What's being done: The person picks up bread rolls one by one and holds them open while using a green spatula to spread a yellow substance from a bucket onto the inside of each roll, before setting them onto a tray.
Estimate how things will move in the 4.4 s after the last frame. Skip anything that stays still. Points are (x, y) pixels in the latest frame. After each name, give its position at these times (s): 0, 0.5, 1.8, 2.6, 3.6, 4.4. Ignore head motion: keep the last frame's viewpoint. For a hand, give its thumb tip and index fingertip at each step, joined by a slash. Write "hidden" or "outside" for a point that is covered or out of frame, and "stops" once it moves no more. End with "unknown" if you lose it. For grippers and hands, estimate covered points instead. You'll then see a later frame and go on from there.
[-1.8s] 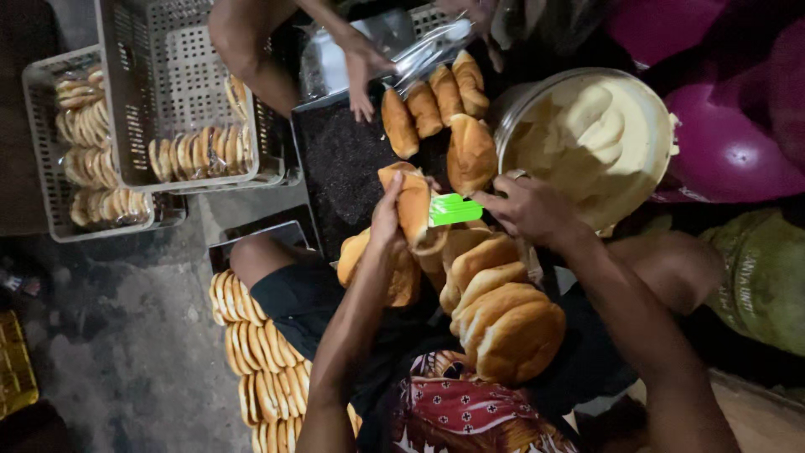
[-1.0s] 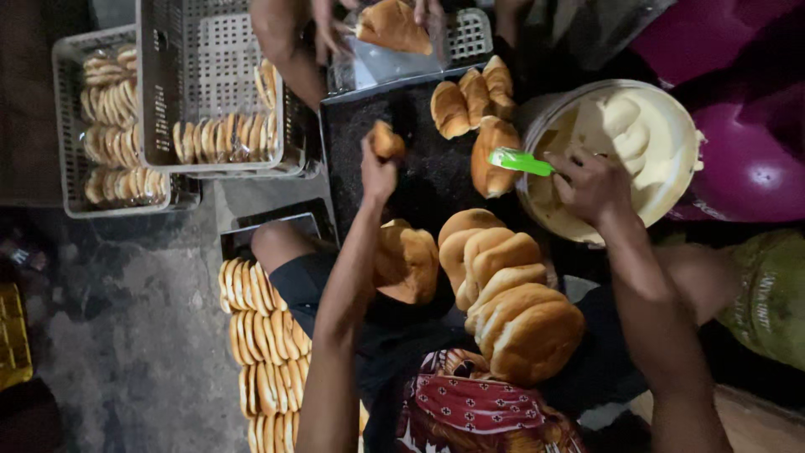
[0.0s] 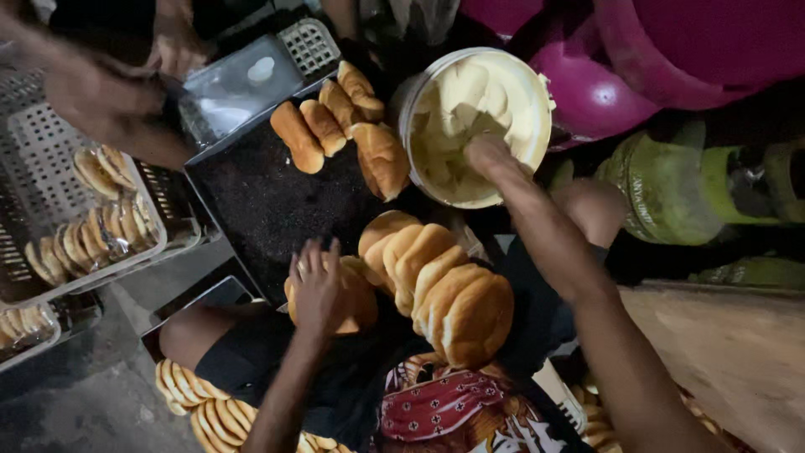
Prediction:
green spatula: (446, 165) (467, 170) (403, 147) (468, 140) (386, 197) (387, 191)
bread roll: (332, 297) (301, 268) (287, 194) (290, 145) stops
bread roll: hidden hidden (327, 300) (327, 300) (338, 247) (286, 214)
left hand: (349, 279)/(334, 240) (328, 274)/(299, 239) (296, 186)/(287, 174) (341, 204)/(328, 181) (303, 218)/(341, 212) (289, 205)/(294, 191)
right hand: (468, 154)/(473, 154) (491, 170)/(481, 164) (440, 153)/(428, 141) (494, 154)/(485, 147) (406, 203)/(397, 192) (423, 191)/(402, 179)

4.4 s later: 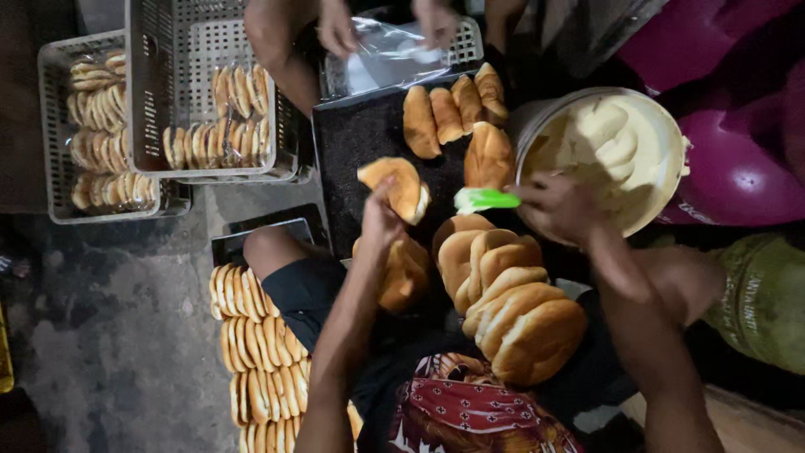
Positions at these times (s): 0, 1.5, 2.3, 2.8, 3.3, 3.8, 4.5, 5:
green spatula: (488, 199) (549, 209) (467, 211) (497, 188) (598, 171) (586, 182) (557, 212) (463, 209)
bread roll: (395, 186) (427, 122) (427, 122) (427, 122) (427, 122) (427, 122) (427, 122) hidden
bread roll: (398, 272) (394, 260) (429, 210) (391, 185) (393, 184) (416, 122) stops
bread roll: hidden hidden hidden hidden (397, 267) (397, 267) (396, 286) (441, 236)
left hand: (391, 182)/(398, 172) (418, 296)/(411, 246) (423, 185)/(444, 189) (380, 175)/(393, 166) (410, 188)/(408, 177) (436, 220)/(425, 199) (425, 287)/(427, 259) (408, 197)/(439, 205)
right hand: (522, 210)/(507, 192) (569, 209)/(572, 213) (495, 216)/(481, 200) (538, 197)/(519, 176) (609, 170)/(609, 157) (600, 204)/(611, 197) (588, 218)/(589, 217) (488, 219)/(481, 203)

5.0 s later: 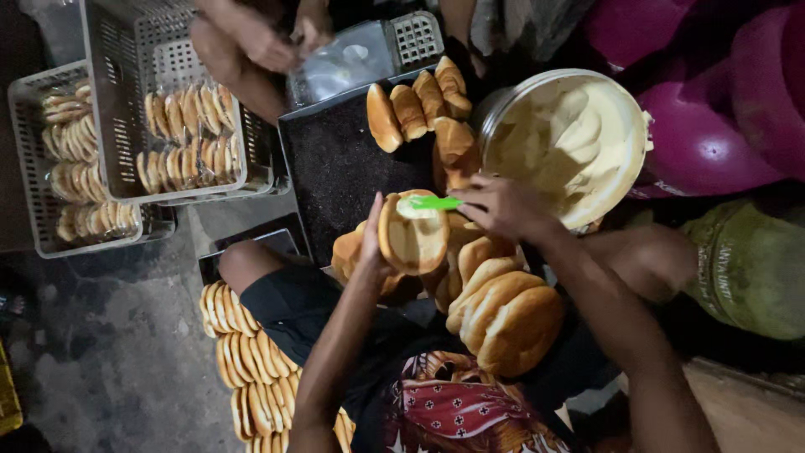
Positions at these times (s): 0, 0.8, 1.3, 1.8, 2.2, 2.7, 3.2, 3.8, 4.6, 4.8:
green spatula: (435, 203) (524, 134) (556, 148) (541, 175) (531, 193) (439, 204) (433, 206) (527, 134) (533, 182) (534, 190)
bread roll: (413, 233) (347, 166) (372, 151) (388, 118) stops
bread roll: hidden (379, 257) (379, 257) (380, 261) (373, 252) (419, 225) (384, 198) (369, 185) (388, 123) (388, 123)
left hand: (381, 196)/(413, 200) (361, 172)/(347, 158) (376, 152)/(364, 140) (409, 270)/(393, 237) (392, 263)/(368, 223) (385, 188)/(427, 194) (399, 201)/(402, 188) (387, 182)/(383, 168) (401, 263)/(374, 237) (396, 268)/(370, 233)
right hand: (461, 210)/(453, 195) (555, 158)/(541, 136) (568, 159)/(578, 150) (537, 176)/(537, 170) (559, 198)/(549, 190) (462, 212)/(450, 196) (466, 206)/(449, 188) (556, 151)/(553, 126) (549, 181)/(550, 174) (543, 195)/(544, 194)

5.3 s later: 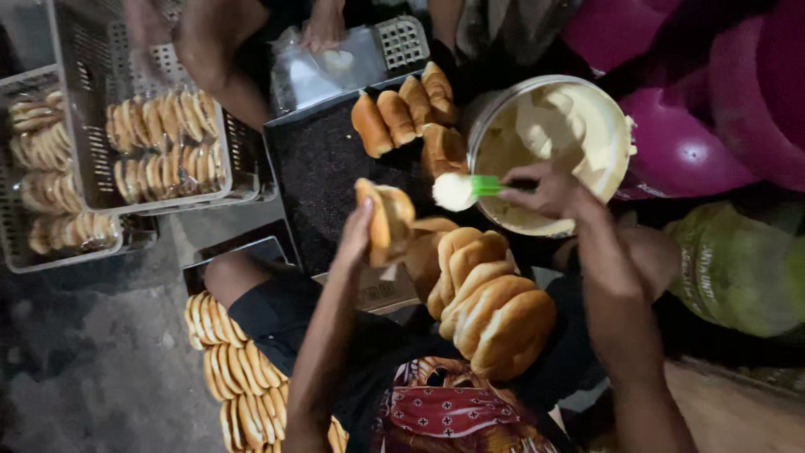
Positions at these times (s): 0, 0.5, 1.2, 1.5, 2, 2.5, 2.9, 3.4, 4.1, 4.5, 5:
green spatula: (483, 186) (421, 205) (508, 117) (523, 116) (533, 127) (573, 117) (575, 120) (531, 177) (490, 171) (411, 219) (429, 199)
bread roll: (385, 221) (376, 211) (349, 190) (358, 145) (373, 124) stops
stack of bread rolls: (499, 320) (499, 320) (499, 320) (499, 320) (495, 315) (487, 327) (350, 276) (367, 270) (348, 274) stops
bread roll: hidden hidden hidden hidden hidden hidden (331, 284) (368, 263) (375, 222) (365, 218) (339, 193)
left hand: (369, 191)/(388, 191) (362, 195)/(383, 191) (367, 187)/(362, 170) (369, 144)/(355, 134) (539, 306)/(495, 223) (484, 345)/(487, 280) (324, 276)/(335, 238) (398, 296)/(377, 228) (330, 195)/(369, 191) (359, 188)/(376, 191) (353, 190)/(355, 178)
right hand: (505, 196)/(501, 186) (450, 203)/(436, 189) (542, 140)/(533, 115) (549, 134)/(553, 110) (554, 144)/(555, 125) (584, 133)/(585, 120) (586, 137)/(593, 124) (546, 177)/(554, 176) (512, 190)/(504, 179) (449, 216)/(425, 201) (464, 195)/(449, 181)

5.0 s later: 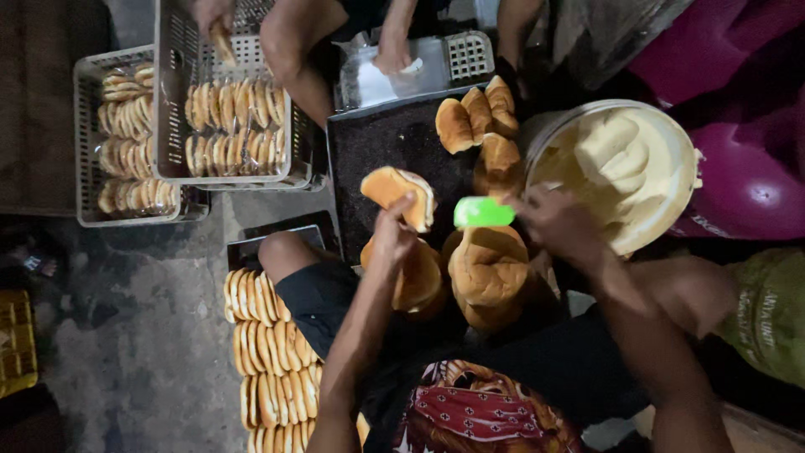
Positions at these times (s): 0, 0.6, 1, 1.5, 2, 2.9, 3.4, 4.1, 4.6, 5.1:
green spatula: (484, 213) (609, 136) (567, 175) (550, 213) (475, 216) (501, 182) (556, 149) (549, 185) (545, 207) (460, 222)
bread roll: (400, 195) (407, 186) (429, 133) (429, 133) (429, 133) (429, 133) (429, 133) hidden hidden hidden
bread roll: (488, 264) (488, 264) (488, 264) (483, 256) (461, 237) (393, 186) (405, 189) (429, 131) stops
bread roll: hidden hidden hidden hidden hidden (398, 267) (398, 267) (398, 259) (420, 229) (430, 215)
left hand: (411, 195)/(413, 185) (424, 177)/(411, 171) (460, 192)/(444, 171) (490, 292)/(491, 233) (416, 198)/(463, 209) (380, 178)/(394, 173) (414, 189)/(404, 180) (421, 293)/(407, 228) (383, 202)/(405, 210) (408, 189)/(431, 194)
right hand: (521, 213)/(508, 198) (633, 156)/(639, 141) (592, 202)/(594, 191) (577, 213)/(569, 208) (501, 228)/(489, 214) (529, 205)/(521, 181) (588, 170)/(585, 147) (552, 197)/(556, 200) (566, 222)/(559, 212) (491, 225)/(479, 209)

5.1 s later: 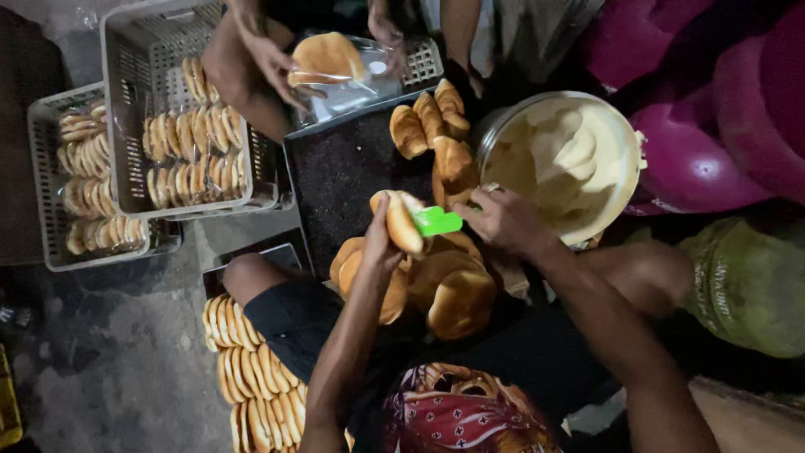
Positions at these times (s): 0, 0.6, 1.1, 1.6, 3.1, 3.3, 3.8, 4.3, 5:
green spatula: (436, 221) (519, 138) (531, 150) hidden (444, 225) (491, 166) (519, 147) (526, 186) (531, 203)
bread roll: (400, 220) (346, 182) (375, 169) (319, 72) (319, 72) (319, 72) (319, 72) (319, 72) hidden
bread roll: hidden (380, 280) (380, 280) (377, 282) (374, 211) (349, 194) (371, 190) (379, 145) (379, 145)
bread roll: hidden hidden hidden hidden hidden (382, 282) (382, 282) (371, 292) (375, 299)
left hand: (382, 193)/(407, 196) (360, 175)/(353, 166) (390, 174)/(390, 175) (406, 301)/(378, 257) (381, 199)/(396, 191) (343, 181)/(356, 172) (379, 192)/(374, 188) (387, 275)/(379, 239) (394, 308)/(391, 275)
right hand: (467, 220)/(453, 207) (557, 157)/(542, 134) (552, 162)/(553, 139) (544, 188)/(544, 193) (485, 223)/(458, 206) (525, 178)/(509, 162) (541, 162)/(541, 140) (547, 182)/(545, 184) (560, 205)/(544, 199)

